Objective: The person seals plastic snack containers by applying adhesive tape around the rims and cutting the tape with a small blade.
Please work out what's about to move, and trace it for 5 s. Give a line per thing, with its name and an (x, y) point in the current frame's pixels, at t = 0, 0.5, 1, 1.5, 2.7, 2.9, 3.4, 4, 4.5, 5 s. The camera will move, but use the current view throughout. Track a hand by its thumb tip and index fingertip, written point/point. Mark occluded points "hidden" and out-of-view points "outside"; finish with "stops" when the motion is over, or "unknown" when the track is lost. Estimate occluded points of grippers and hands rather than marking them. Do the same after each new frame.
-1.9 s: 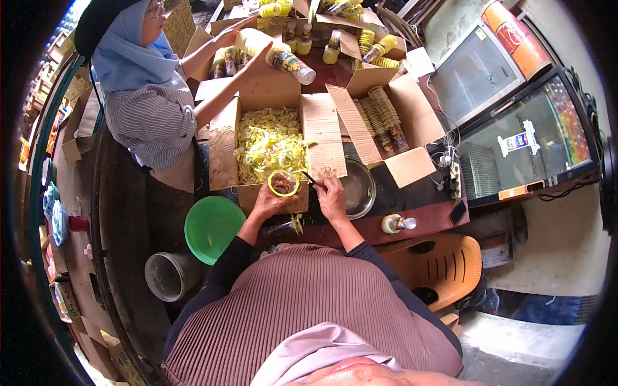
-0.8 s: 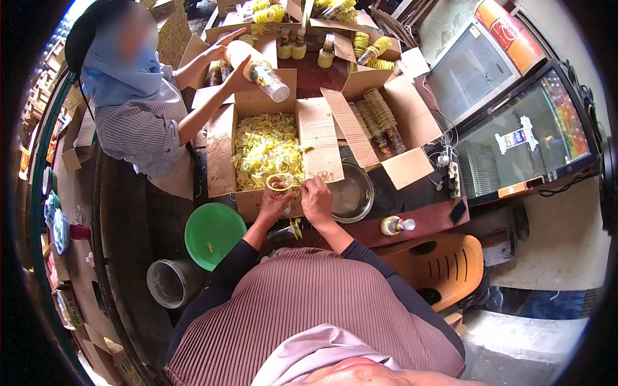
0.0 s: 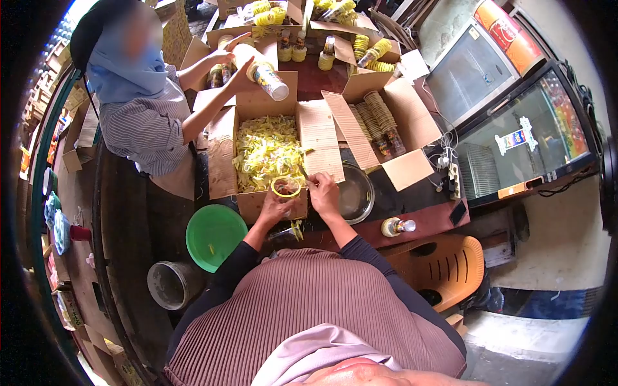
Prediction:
clear plastic cup with yellow rim: (286, 188) (289, 187) (285, 184) (285, 190) (290, 188) (292, 188) (298, 193) (287, 190) (297, 191) (282, 185)
small metal blade: (304, 174) (305, 182) (303, 186) (300, 192) (305, 185) (307, 187) (308, 190) (310, 184) (313, 182) (314, 209)
left hand: (297, 197)/(287, 179) (299, 199)/(294, 185) (293, 195)/(284, 175) (295, 198)/(287, 186) (298, 191)/(294, 185) (298, 191)/(292, 182) (302, 199)/(296, 186) (295, 193)/(291, 180) (308, 194)/(302, 182) (292, 188)/(284, 174)
right hand: (309, 179)/(312, 178) (306, 185)/(307, 181) (315, 191)/(312, 185) (315, 195)/(307, 188) (314, 190)/(314, 186) (318, 190)/(318, 187) (318, 193)/(319, 190) (315, 191)/(319, 188) (315, 188)/(317, 184) (319, 216)/(322, 211)

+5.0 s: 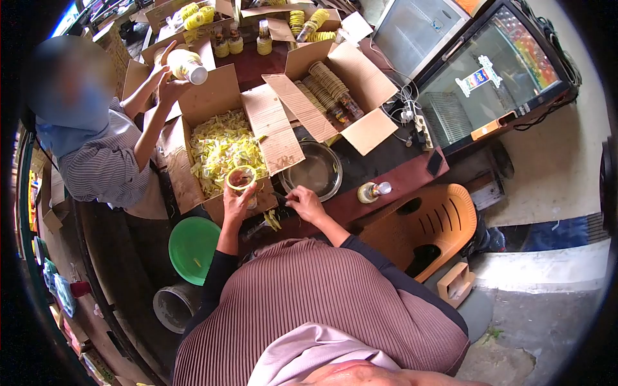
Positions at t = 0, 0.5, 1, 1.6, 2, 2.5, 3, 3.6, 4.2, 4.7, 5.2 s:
clear plastic cup with yellow rim: (241, 180) (242, 183) (241, 183) (248, 185) (256, 194) (257, 196) (257, 194) (253, 190) (256, 194) (260, 197) (247, 186)
small metal blade: (281, 196) (298, 210) (300, 212) (289, 193) (270, 183) (257, 187) (262, 181) (262, 172) (262, 180) (268, 182) (276, 177)
left hand: (252, 181)/(241, 170) (251, 183)/(241, 173) (253, 183)/(242, 173) (258, 191)/(245, 176) (266, 201)/(255, 183) (262, 202)/(251, 181) (256, 200)/(251, 179) (256, 196)/(246, 177) (258, 200)/(251, 182) (261, 202)/(255, 184) (259, 190)/(246, 174)
right hand: (287, 201)/(289, 195) (305, 215)/(307, 209) (308, 218)/(310, 212) (297, 198)/(299, 194) (280, 186)/(277, 179) (275, 191)/(265, 183) (275, 182)/(272, 180) (273, 177)/(272, 175) (270, 180)/(268, 180) (274, 183)/(274, 182) (285, 181)/(284, 179)

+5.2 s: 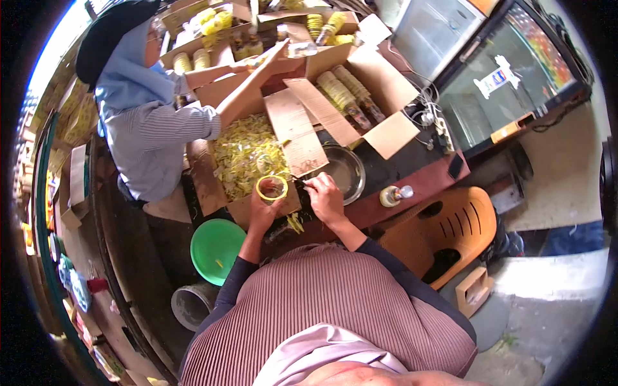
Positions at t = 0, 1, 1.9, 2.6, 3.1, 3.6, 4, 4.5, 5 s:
small metal blade: (300, 180) (291, 174) (294, 187) (297, 184) (306, 186) (290, 198) (287, 192) stops
left hand: (283, 194)/(270, 178) (278, 190)/(271, 179) (292, 196)/(284, 185) (290, 193)/(279, 178) (289, 200)/(279, 178) (282, 196)/(270, 173) (277, 191)/(269, 169) (273, 192)/(265, 174) (280, 199)/(275, 178)
right hand: (309, 185)/(308, 183) (298, 179)/(299, 177) (298, 186)/(302, 184) (303, 186)/(304, 183) (310, 182)/(310, 178) (304, 198)/(304, 197) (296, 193)/(301, 194) (294, 198)/(293, 192) (297, 197)/(298, 196)

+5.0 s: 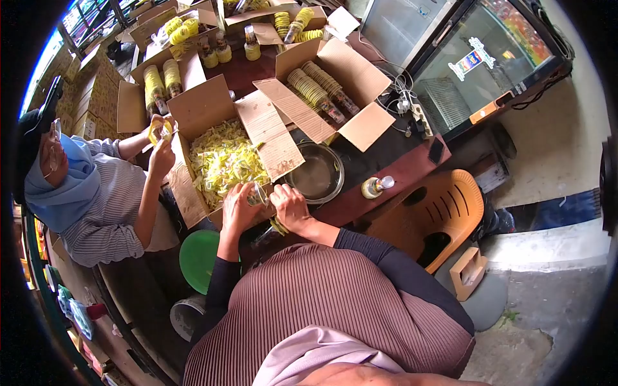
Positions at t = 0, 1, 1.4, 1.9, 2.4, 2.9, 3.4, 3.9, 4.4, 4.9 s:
clear plastic cup with yellow rim: (257, 196) (259, 200) (285, 201) (299, 207) (314, 209) (327, 217) (363, 227) (391, 239) (398, 239) (389, 230)
small metal blade: (267, 197) (306, 197) (315, 219) (316, 216) hidden hidden hidden (316, 216) stops
left hand: (260, 204)/(252, 183) (269, 205)/(264, 190) (294, 213)/(287, 188) (302, 215)/(299, 192) (314, 218)/(317, 198) (327, 228)/(329, 206) (359, 236)/(360, 214) (382, 248)/(384, 235) (392, 249)/(385, 241) (397, 245)/(388, 228)
right hand: (276, 200)/(277, 199) (316, 204)/(319, 202) (320, 221)/(325, 216) (324, 210)/(327, 209) (306, 210)/(314, 205) (315, 216)/(307, 215) (353, 229)/(345, 224) (387, 243)/(376, 241) (403, 242)/(403, 235) (393, 246)/(388, 229)

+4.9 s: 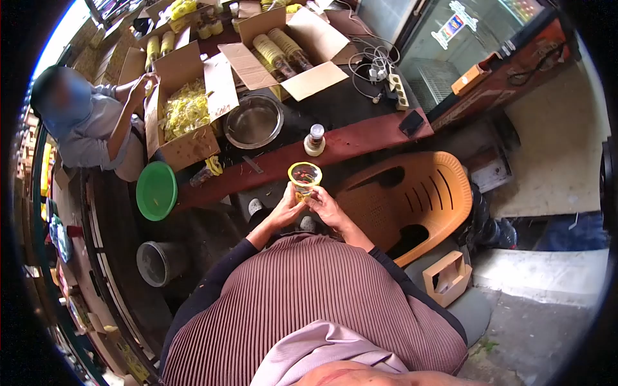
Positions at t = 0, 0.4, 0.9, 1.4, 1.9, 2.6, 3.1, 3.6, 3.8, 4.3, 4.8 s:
clear plastic cup with yellow rim: (304, 179) (312, 161) (310, 129) (311, 137) (312, 137) (310, 122) (304, 135) (305, 136) (304, 133) stops
short stack of yellow-rimmed plastic cups: (315, 142) (315, 142) (315, 142) (311, 142) (310, 142) (307, 127) (300, 139) (301, 140) (299, 136) (293, 139) (294, 135)
left hand: (309, 198)/(302, 176) (299, 195)/(292, 168) (237, 163)/(236, 153) (188, 133)/(184, 123) (202, 137)/(193, 126) (202, 140)/(193, 126) (202, 140)/(193, 127) (201, 160)/(194, 144) (205, 168)/(198, 152) (208, 177)/(199, 157) (205, 178)/(197, 159)
right hand: (305, 198)/(311, 183) (319, 166)/(322, 158) (319, 132)/(320, 119) (314, 136)/(315, 128) (316, 137)/(317, 126) (313, 115)/(323, 111) (304, 132)/(312, 128) (306, 127)/(313, 124) (304, 126)/(311, 123) (290, 131)/(305, 121) (253, 136)/(257, 123)

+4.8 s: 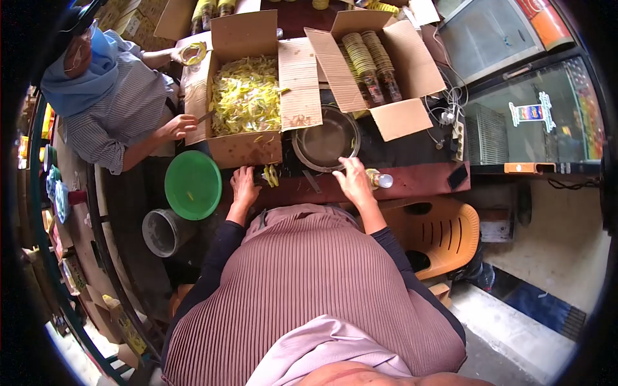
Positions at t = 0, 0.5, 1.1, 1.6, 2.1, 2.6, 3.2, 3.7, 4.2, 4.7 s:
clear plastic cup with yellow rim: (268, 177) (268, 177) (292, 173) (310, 159) (310, 159) (300, 168) (299, 176) (300, 178) (310, 175) (309, 170)
clear plastic cup with yellow rim: (259, 178) (261, 180) (282, 175) (274, 173) (267, 178) stops
left hand: (259, 186)/(252, 164) (266, 188)/(263, 166) (287, 181)/(284, 161) (273, 180)/(269, 161) (290, 183)/(281, 146) (305, 181)/(303, 157) (308, 189)/(303, 160) (313, 189)/(307, 164) (324, 189)/(319, 163) (326, 185)/(318, 153)
right hand: (335, 171)/(342, 157) (290, 193)/(293, 183) (294, 174)/(298, 173) (322, 161)/(327, 160) (314, 165)/(322, 161) (303, 179)/(310, 175) (302, 186)/(306, 185) (306, 180)/(312, 181) (324, 175)/(326, 177) (325, 170)/(328, 172)

